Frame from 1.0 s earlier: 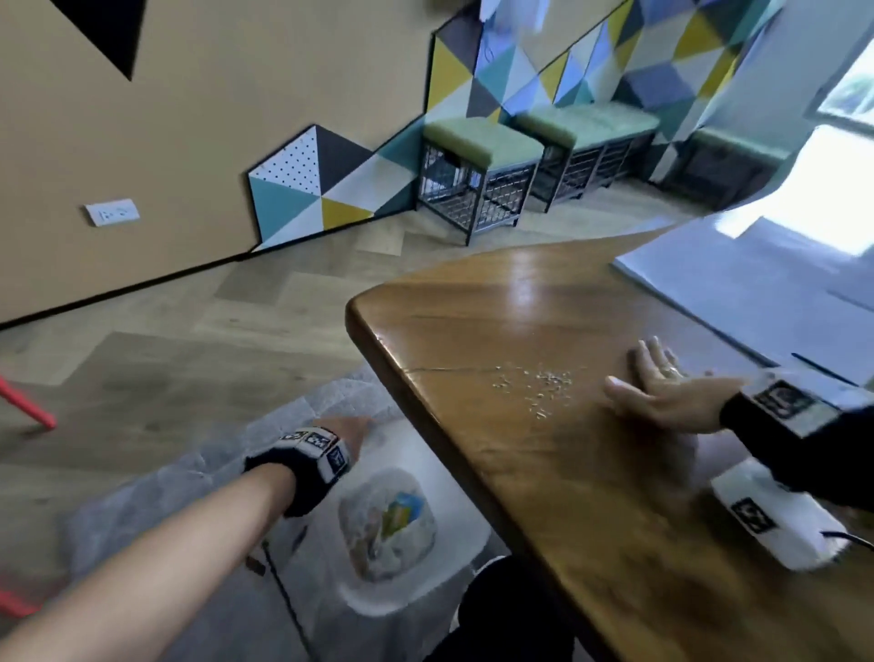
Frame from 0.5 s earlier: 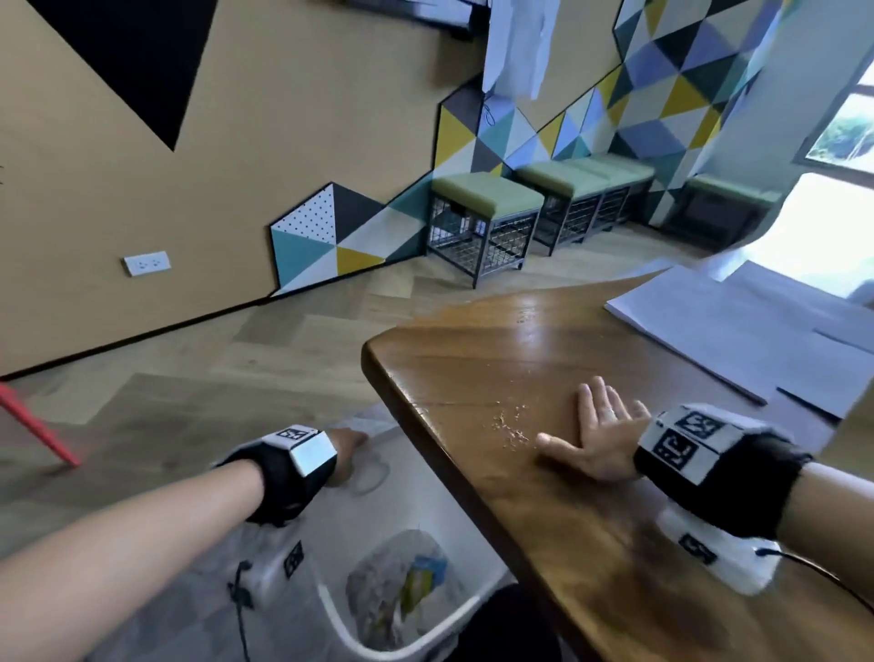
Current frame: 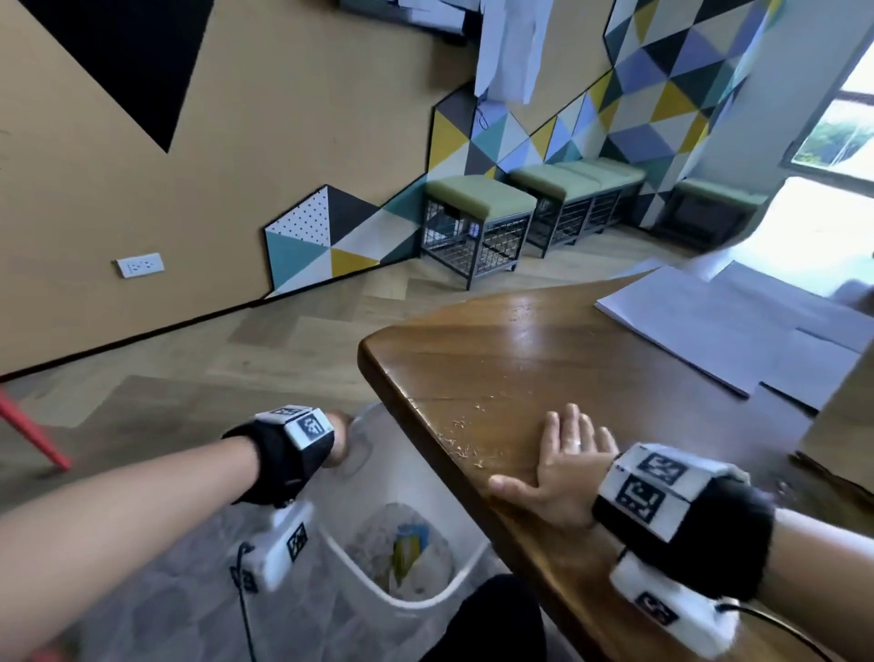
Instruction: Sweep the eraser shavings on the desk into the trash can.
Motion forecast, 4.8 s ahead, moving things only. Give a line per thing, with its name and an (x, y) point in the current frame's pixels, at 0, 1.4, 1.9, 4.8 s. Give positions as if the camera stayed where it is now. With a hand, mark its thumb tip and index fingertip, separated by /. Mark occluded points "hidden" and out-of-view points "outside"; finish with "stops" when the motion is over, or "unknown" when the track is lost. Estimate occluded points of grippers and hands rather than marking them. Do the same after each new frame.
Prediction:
white plastic trash can: (399, 519) (376, 528) (365, 531) (359, 581)
left hand: (349, 450)/(347, 430) (321, 440)/(339, 424) (318, 441)/(330, 433) (340, 466)/(361, 435)
right hand: (476, 484)/(542, 411) (433, 472)/(442, 393) (390, 524)/(429, 416) (356, 534)/(411, 448)

